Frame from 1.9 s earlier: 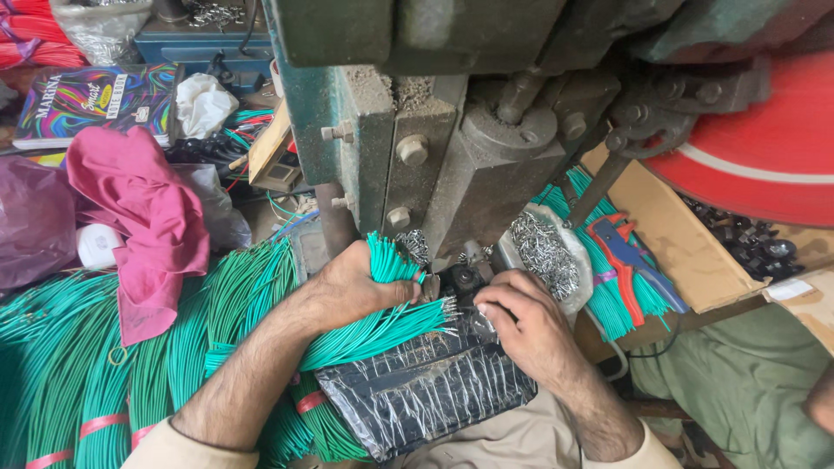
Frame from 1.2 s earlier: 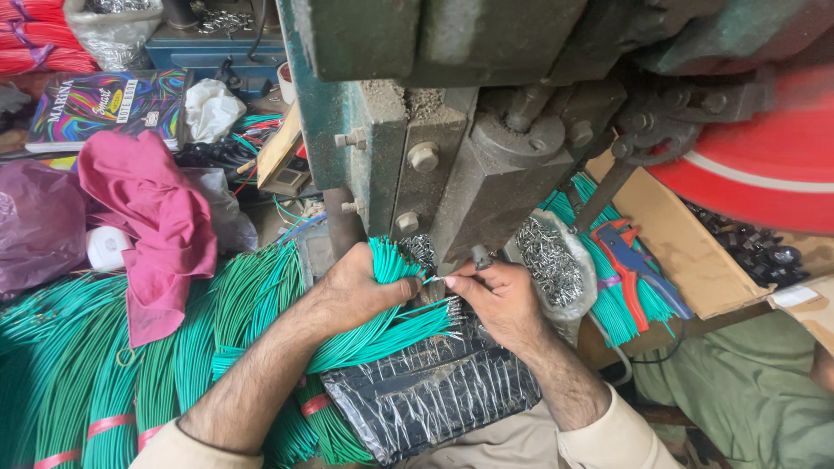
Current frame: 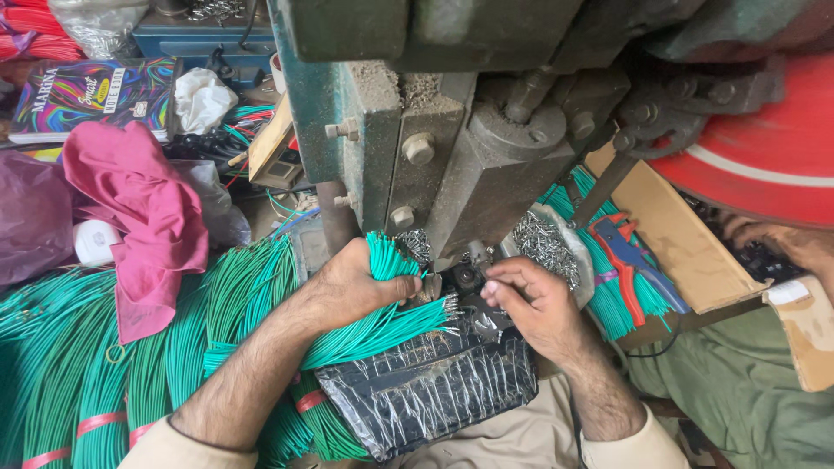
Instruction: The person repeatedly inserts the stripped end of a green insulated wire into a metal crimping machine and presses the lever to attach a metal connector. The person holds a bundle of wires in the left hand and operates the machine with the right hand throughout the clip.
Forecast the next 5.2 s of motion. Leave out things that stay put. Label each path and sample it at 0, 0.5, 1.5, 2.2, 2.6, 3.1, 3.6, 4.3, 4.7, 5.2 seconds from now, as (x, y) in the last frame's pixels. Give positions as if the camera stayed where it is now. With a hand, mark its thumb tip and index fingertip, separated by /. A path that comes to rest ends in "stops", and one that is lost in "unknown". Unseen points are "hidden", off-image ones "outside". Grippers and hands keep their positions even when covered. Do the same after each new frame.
small metal connector: hidden hidden (509, 313) (456, 268) (438, 273) (437, 273) hidden hidden hidden hidden
small metal connector: hidden hidden hidden hidden hidden hidden (481, 319) (437, 273) (436, 273) hidden
right hand: (492, 288)/(488, 281) (450, 276)/(445, 272) (520, 310)/(511, 299) (477, 275)/(469, 264) (449, 277)/(444, 275) (450, 283)/(445, 277) (490, 320)/(493, 315) (448, 277)/(445, 274) (451, 288)/(443, 279) (489, 316)/(483, 300)

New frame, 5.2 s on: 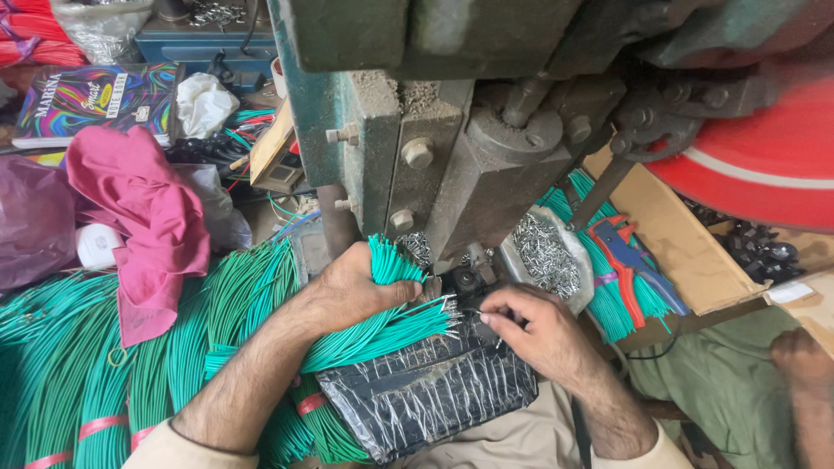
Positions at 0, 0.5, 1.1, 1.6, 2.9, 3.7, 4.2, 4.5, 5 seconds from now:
small metal connector: hidden hidden hidden hidden (500, 341) (437, 276) (433, 280) (430, 283) hidden
right hand: (489, 319)/(483, 303) (456, 276)/(449, 270) (448, 282)/(444, 277) (485, 312)/(482, 306) (510, 338)/(500, 328) (453, 275)/(448, 269) (445, 280)/(444, 281) (451, 289)/(443, 281) (541, 267)/(539, 257)

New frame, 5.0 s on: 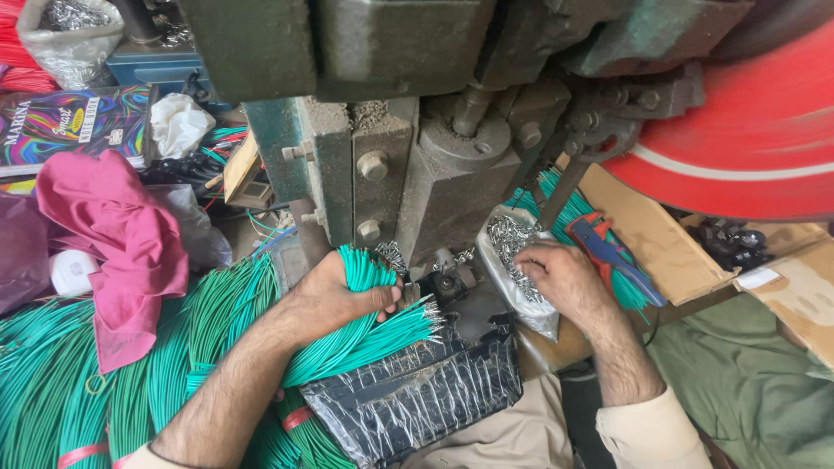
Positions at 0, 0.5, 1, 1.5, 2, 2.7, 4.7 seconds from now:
right hand: (524, 267)/(521, 257) (485, 334)/(475, 326) (472, 283)/(463, 276) (429, 285)/(426, 283) (431, 290)/(426, 285) (477, 284)/(468, 277) unknown

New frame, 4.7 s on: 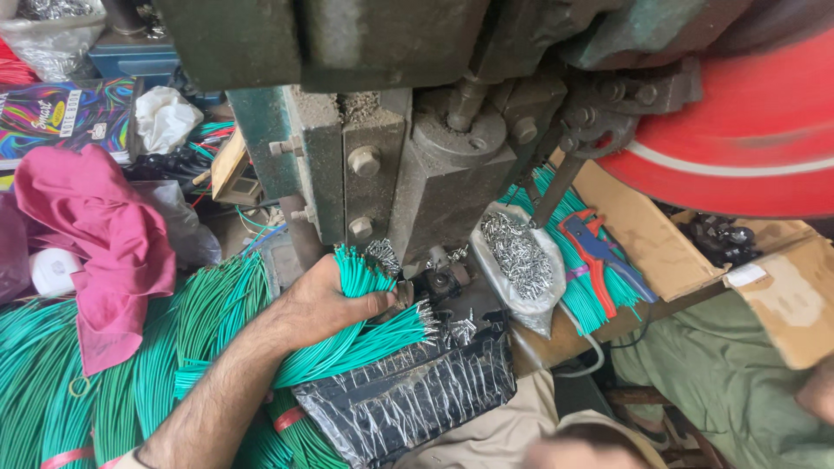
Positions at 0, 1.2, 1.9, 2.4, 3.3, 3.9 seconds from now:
left hand: (389, 302)/(388, 296) (385, 292)/(386, 285) (385, 291)/(384, 282) (388, 298)/(390, 288) (389, 288)/(384, 276) (386, 288)/(379, 285)

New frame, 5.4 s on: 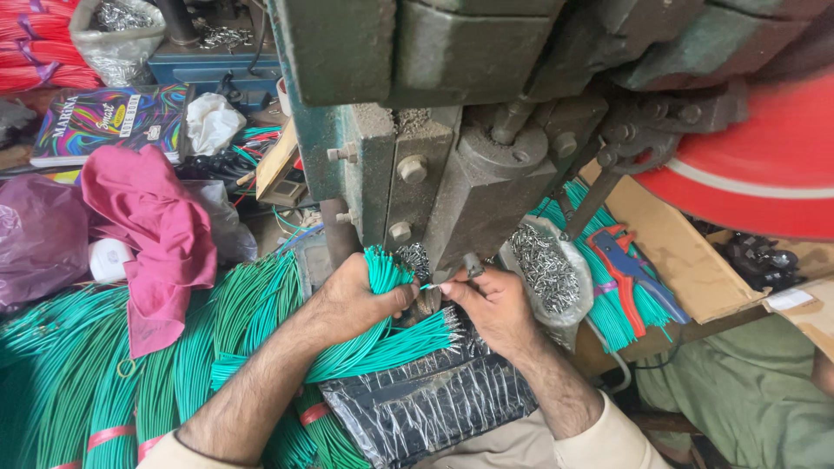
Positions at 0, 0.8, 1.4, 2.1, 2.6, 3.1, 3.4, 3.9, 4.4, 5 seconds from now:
right hand: (447, 287)/(445, 284) (465, 311)/(457, 300) (497, 312)/(489, 299) (454, 285)/(447, 278) (446, 289)/(445, 289) (478, 314)/(472, 306) (491, 314)/(488, 308) (455, 287)/(449, 280) (445, 286)/(443, 285) (462, 304)/(454, 294)

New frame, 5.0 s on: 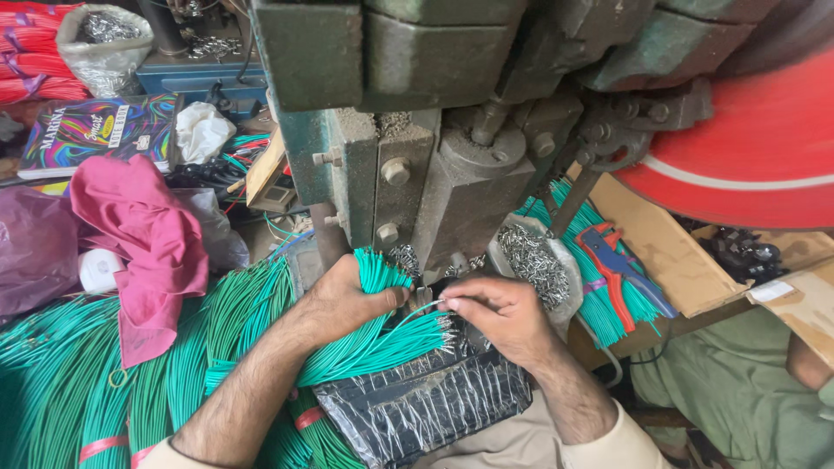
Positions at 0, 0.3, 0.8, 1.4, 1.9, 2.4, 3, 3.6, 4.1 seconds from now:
small metal connector: hidden hidden hidden hidden hidden hidden hidden (479, 327) (433, 287)
right hand: (456, 305)/(447, 295) (487, 324)/(483, 317) (446, 290)/(440, 285) (442, 300)/(437, 293) (472, 336)/(471, 327) (448, 291)/(442, 284) (441, 295)/(434, 287) (493, 329)/(492, 321) (457, 291)/(450, 284)

